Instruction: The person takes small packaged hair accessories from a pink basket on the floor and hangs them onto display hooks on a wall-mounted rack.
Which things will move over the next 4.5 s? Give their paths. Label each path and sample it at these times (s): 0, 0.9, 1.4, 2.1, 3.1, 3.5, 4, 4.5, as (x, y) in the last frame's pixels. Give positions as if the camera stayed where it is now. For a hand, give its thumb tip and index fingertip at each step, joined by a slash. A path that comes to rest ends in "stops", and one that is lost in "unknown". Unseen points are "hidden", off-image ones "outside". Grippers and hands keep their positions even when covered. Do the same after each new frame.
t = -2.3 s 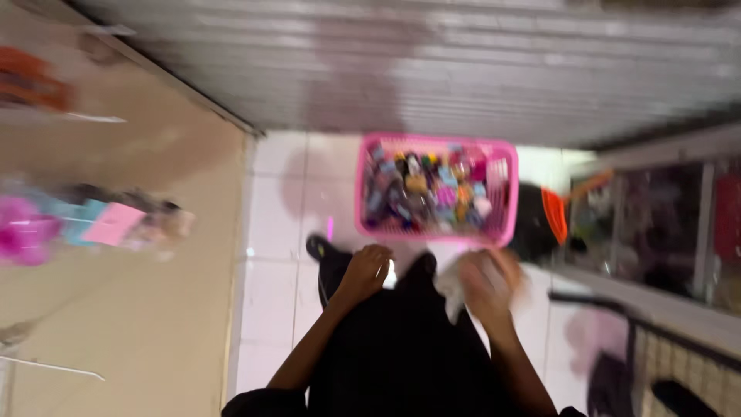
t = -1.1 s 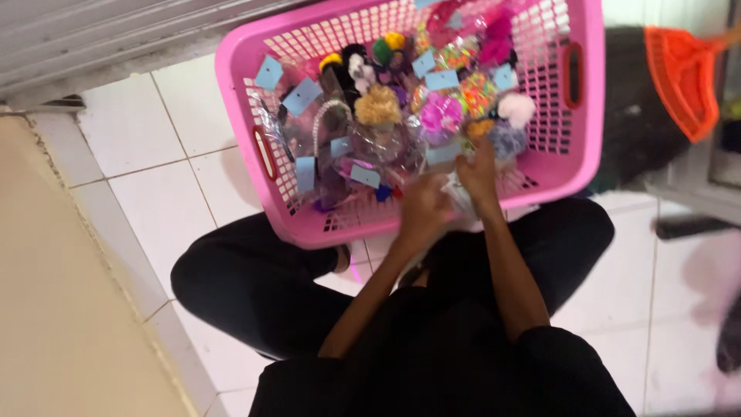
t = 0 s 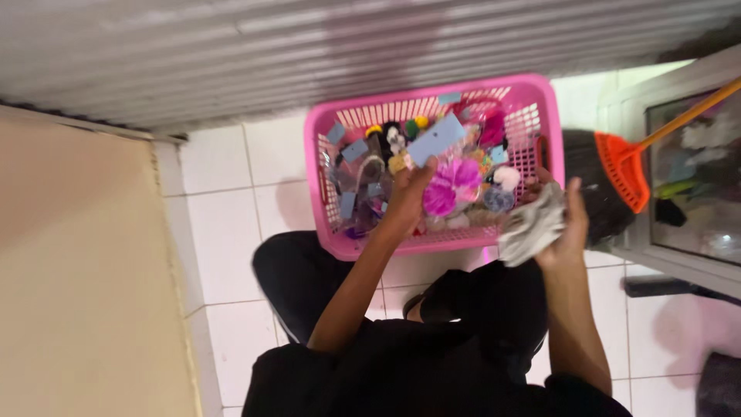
whitish folded cloth: (533, 226) (465, 197) (453, 235) outside outside outside outside hidden
packaged magenta flower clip with blue card: (449, 181) hidden outside hidden hidden hidden hidden hidden
left hand: (431, 161)/(438, 169) (385, 195)/(395, 155) (409, 217)/(429, 184) outside/(203, 378) outside outside outside unknown
right hand: (561, 186)/(538, 166) (486, 206)/(517, 70) (471, 238)/(486, 203) outside/(253, 403) outside outside outside unknown

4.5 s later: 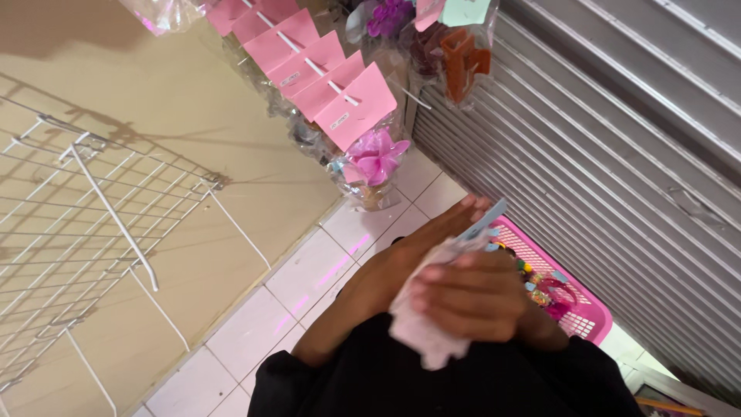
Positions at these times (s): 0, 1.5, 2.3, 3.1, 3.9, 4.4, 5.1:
whitish folded cloth: (426, 315) (456, 237) (426, 232) (467, 192) (443, 258) (469, 246) (532, 212)
packaged magenta flower clip with blue card: (477, 229) (424, 238) (414, 195) (410, 213) (449, 191) (443, 202) (466, 219)
left hand: (455, 253)/(471, 205) (435, 258)/(444, 249) (385, 208)/(410, 200) (375, 190)/(389, 152) (405, 176)/(427, 139) (387, 171)/(424, 134) (438, 214)/(454, 173)
right hand: (436, 296)/(432, 295) (446, 250)/(451, 237) (429, 250)/(425, 219) (475, 192)/(463, 185) (436, 269)/(447, 251) (431, 257)/(449, 245) (519, 213)/(536, 186)

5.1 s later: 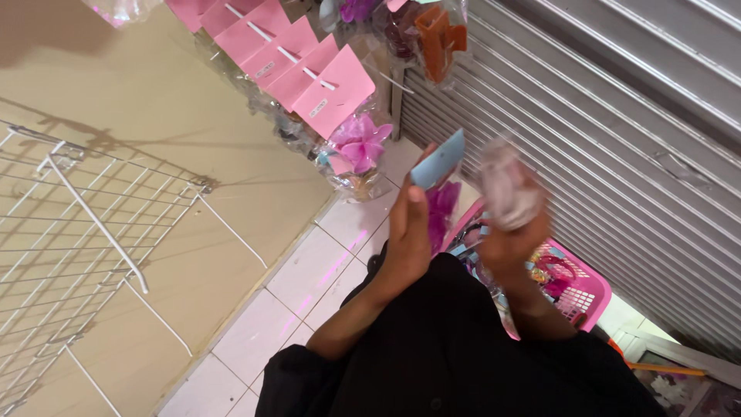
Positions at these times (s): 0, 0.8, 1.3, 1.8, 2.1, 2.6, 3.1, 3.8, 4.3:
whitish folded cloth: (507, 188) (494, 224) (451, 248) (522, 191) (477, 193) (479, 196) (437, 230) (411, 212) (415, 188)
packaged magenta flower clip with blue card: (441, 199) (441, 207) (439, 200) (464, 191) (387, 182) (445, 201) (459, 172) (437, 154) (395, 202)
left hand: (411, 195)/(429, 154) (420, 196)/(435, 157) (408, 190)/(439, 147) (421, 209)/(423, 164) (357, 198)/(375, 173) (444, 212)/(456, 168) (452, 213)/(461, 169) (410, 221)/(424, 192) (384, 189)/(417, 171)
right hand: (494, 189)/(509, 161) (463, 209)/(498, 210) (438, 267)/(446, 268) (512, 222)/(493, 181) (488, 201)/(481, 174) (457, 209)/(467, 194) (431, 231)/(429, 230) (405, 212)/(409, 197) (423, 201)/(420, 178)

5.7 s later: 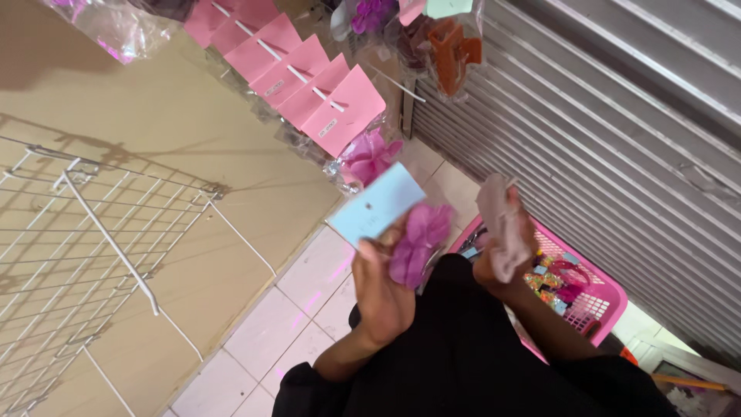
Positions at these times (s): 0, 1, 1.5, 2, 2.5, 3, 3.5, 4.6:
whitish folded cloth: (502, 227) (424, 287) (428, 261) (478, 50) outside outside outside outside
packaged magenta flower clip with blue card: (411, 235) (454, 230) (452, 220) (491, 130) outside outside outside outside
left hand: (367, 237)/(407, 196) (425, 222)/(462, 219) (422, 153)/(441, 169) (465, 11)/(462, 23) outside unknown
right hand: (494, 268)/(491, 238) (410, 290)/(418, 286) (464, 156)/(413, 175) (489, 53)/(447, 68) outside outside outside outside

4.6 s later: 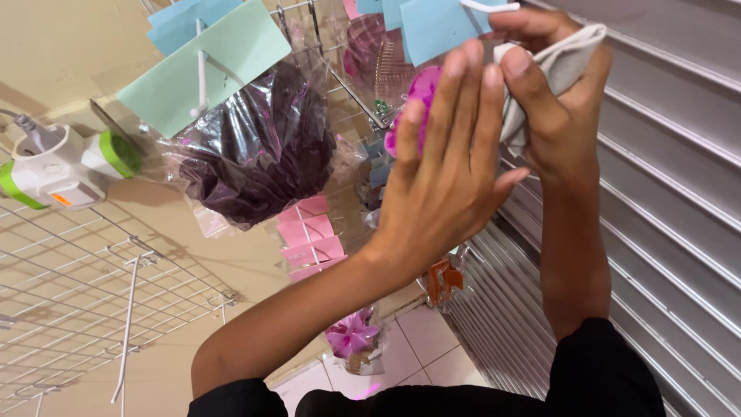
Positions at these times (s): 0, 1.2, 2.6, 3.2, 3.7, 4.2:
whitish folded cloth: (546, 76) (516, 391) outside outside outside outside
packaged magenta flower clip with blue card: (419, 102) (414, 128) hidden hidden hidden hidden
left hand: (519, 170)/(482, 79) (507, 412)/(512, 352) outside outside outside outside
right hand: (514, 56)/(506, 20) (573, 384)/(538, 365) outside outside outside outside

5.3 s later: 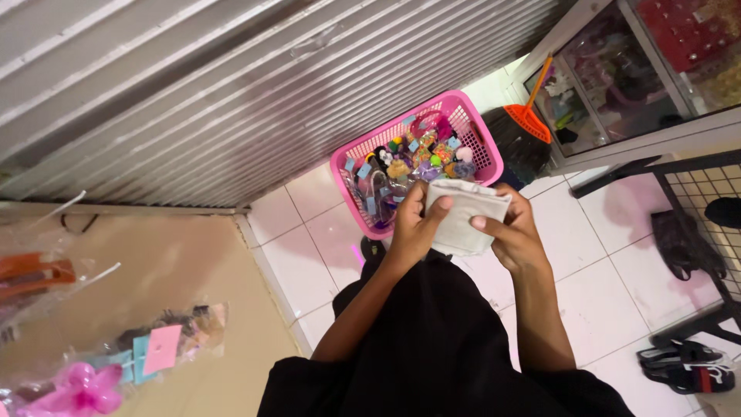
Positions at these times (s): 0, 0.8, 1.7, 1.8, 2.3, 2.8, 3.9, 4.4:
whitish folded cloth: (465, 217) (497, 234) (490, 210) (488, 202) (431, 207) (427, 206) (436, 210) (427, 185)
packaged lavender hair clip with blue card: (425, 170) (425, 170) (425, 170) (425, 170) (425, 170) (400, 179) (380, 173) (355, 84)
left hand: (447, 198)/(445, 195) (492, 198)/(483, 199) (419, 255)/(416, 244) (404, 242)/(398, 232) (417, 203)/(421, 185) (418, 216)/(417, 197) (406, 192)/(415, 186) (369, 162)/(387, 152)
right hand: (474, 224)/(482, 198) (495, 234)/(487, 209) (499, 210)/(491, 201) (492, 202)/(487, 191) (433, 197)/(432, 195) (429, 211)/(430, 207) (442, 213)/(447, 201) (438, 185)/(433, 171)

